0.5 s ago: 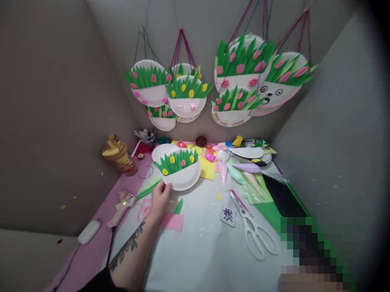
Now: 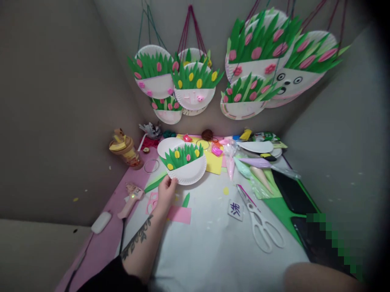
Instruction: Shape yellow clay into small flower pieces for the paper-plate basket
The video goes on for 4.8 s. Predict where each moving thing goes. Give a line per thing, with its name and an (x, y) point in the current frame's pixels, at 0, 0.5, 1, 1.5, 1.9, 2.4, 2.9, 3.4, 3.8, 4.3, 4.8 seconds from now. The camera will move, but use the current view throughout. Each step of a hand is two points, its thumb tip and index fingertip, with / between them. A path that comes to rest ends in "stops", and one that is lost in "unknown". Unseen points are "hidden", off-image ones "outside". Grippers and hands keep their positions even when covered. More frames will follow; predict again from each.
paper-plate basket with tulips: (185, 164) (198, 172) (288, 174) (280, 191) (304, 189) (297, 187) (283, 184) (273, 188) (280, 188) (275, 187) (272, 189)
left hand: (177, 178)/(178, 175) (183, 182)/(187, 179) (234, 220)/(239, 206) (254, 223)/(249, 193) (203, 202)/(203, 187) (214, 203)/(213, 186) (231, 194)/(232, 179) (226, 199)/(227, 182) (219, 191)/(208, 177) (203, 183)/(193, 170) (204, 262)/(210, 224)

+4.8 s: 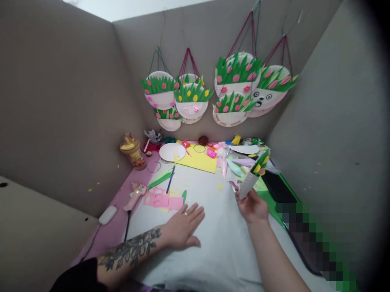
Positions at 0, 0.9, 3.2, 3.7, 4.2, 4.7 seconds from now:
paper-plate basket with tulips: (253, 175) (246, 177) (196, 169) stops
small white card with printed character: hidden hidden (182, 154) (171, 154) stops
pink paper with cutouts: (163, 200) (163, 181) stops
left hand: (201, 241)/(206, 211) (190, 194)/(193, 181) (184, 180)/(187, 180) (176, 181)/(177, 171) (204, 188)/(206, 176) (204, 192)/(204, 178)
right hand: (248, 189)/(247, 182) (244, 190)/(243, 184) (180, 146)/(182, 146) (178, 156)/(175, 157) unknown

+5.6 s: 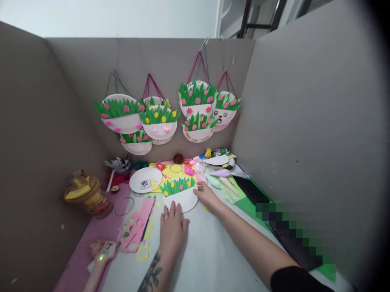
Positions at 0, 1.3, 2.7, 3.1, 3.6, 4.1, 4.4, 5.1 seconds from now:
yellow clay in plastic bag: (208, 153) (215, 153) (183, 217) (193, 222) (193, 222) (193, 232) stops
left hand: (183, 220)/(178, 205) (180, 216)/(187, 210) (187, 215)/(187, 214) (197, 221)/(196, 225) (196, 222)/(195, 222) (190, 220)/(194, 226) (189, 218)/(193, 225) (190, 223)/(191, 230)
right hand: (193, 190)/(194, 184) (211, 148)/(213, 147) (219, 205)/(215, 197) (202, 223)/(204, 228) (205, 222)/(211, 232) (196, 236)/(197, 244) (200, 227)/(202, 234) (197, 226)/(200, 234)

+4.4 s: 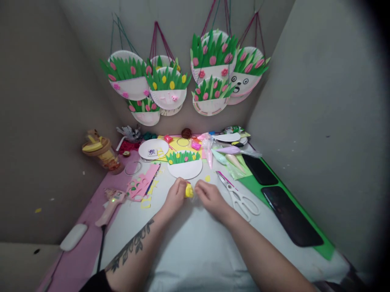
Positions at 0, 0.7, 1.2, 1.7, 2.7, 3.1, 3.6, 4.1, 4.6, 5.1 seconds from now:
yellow clay in plastic bag: (189, 191) (191, 191) (188, 188) (190, 186) (176, 168) (178, 169) (181, 167) (179, 169) (182, 174) (181, 173)
left hand: (186, 180)/(190, 187) (187, 184)/(187, 190) (185, 177)/(184, 186) (188, 185)/(190, 181) (175, 169)/(177, 166) (177, 169)/(179, 167) (180, 171)/(181, 170) (177, 170)/(180, 172) stops
right hand: (195, 189)/(197, 195) (193, 188)/(195, 195) (195, 181)/(195, 189) (194, 186)/(199, 189) (174, 174)/(172, 177) (178, 173)/(177, 177) (180, 174)/(178, 177) (181, 174)/(181, 179) (187, 171)/(186, 176) (187, 171)/(183, 175)

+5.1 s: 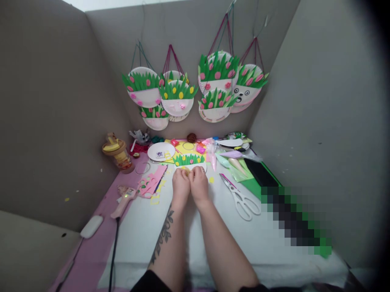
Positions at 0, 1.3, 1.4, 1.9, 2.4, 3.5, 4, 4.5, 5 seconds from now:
left hand: (183, 172)/(186, 175) (187, 175)/(190, 175) (187, 175)/(190, 175) (185, 175)/(188, 175) (193, 183)/(194, 166) (192, 184)/(192, 174) (191, 177)/(194, 172) (188, 177)/(189, 173) (188, 178)/(187, 174)
right hand: (194, 172)/(190, 175) (193, 175)/(190, 178) (193, 175)/(191, 178) (195, 173)/(196, 176) (199, 175)/(201, 177) (202, 175)/(203, 174) (203, 180)/(198, 180) (205, 180)/(200, 179) (197, 181)/(195, 177)

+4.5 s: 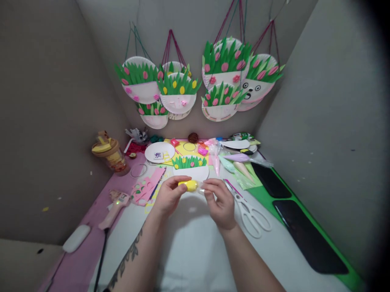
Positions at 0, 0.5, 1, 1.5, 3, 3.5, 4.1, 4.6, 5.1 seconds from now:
yellow clay in plastic bag: (190, 186) (188, 187) (187, 183) (188, 189) (180, 179) (185, 179) (192, 185) (194, 185) (195, 188)
purple clay tool: (233, 187) (233, 187) (233, 187) (233, 187) (233, 172) (208, 178) (207, 185) (205, 186) (206, 189)
left hand: (186, 186)/(188, 180) (187, 187)/(186, 182) (189, 186)/(190, 180) (188, 186)/(193, 182) (181, 178)/(182, 170) (186, 179)/(187, 174) (197, 188)/(196, 180) (198, 189)/(198, 182) (198, 193)/(199, 185)
right hand: (208, 190)/(201, 189) (197, 190)/(196, 185) (204, 186)/(202, 190) (200, 193)/(197, 190) (235, 181)/(236, 184) (211, 182)/(206, 178) (212, 186)/(207, 185) (211, 187)/(206, 188) (206, 191)/(207, 192)

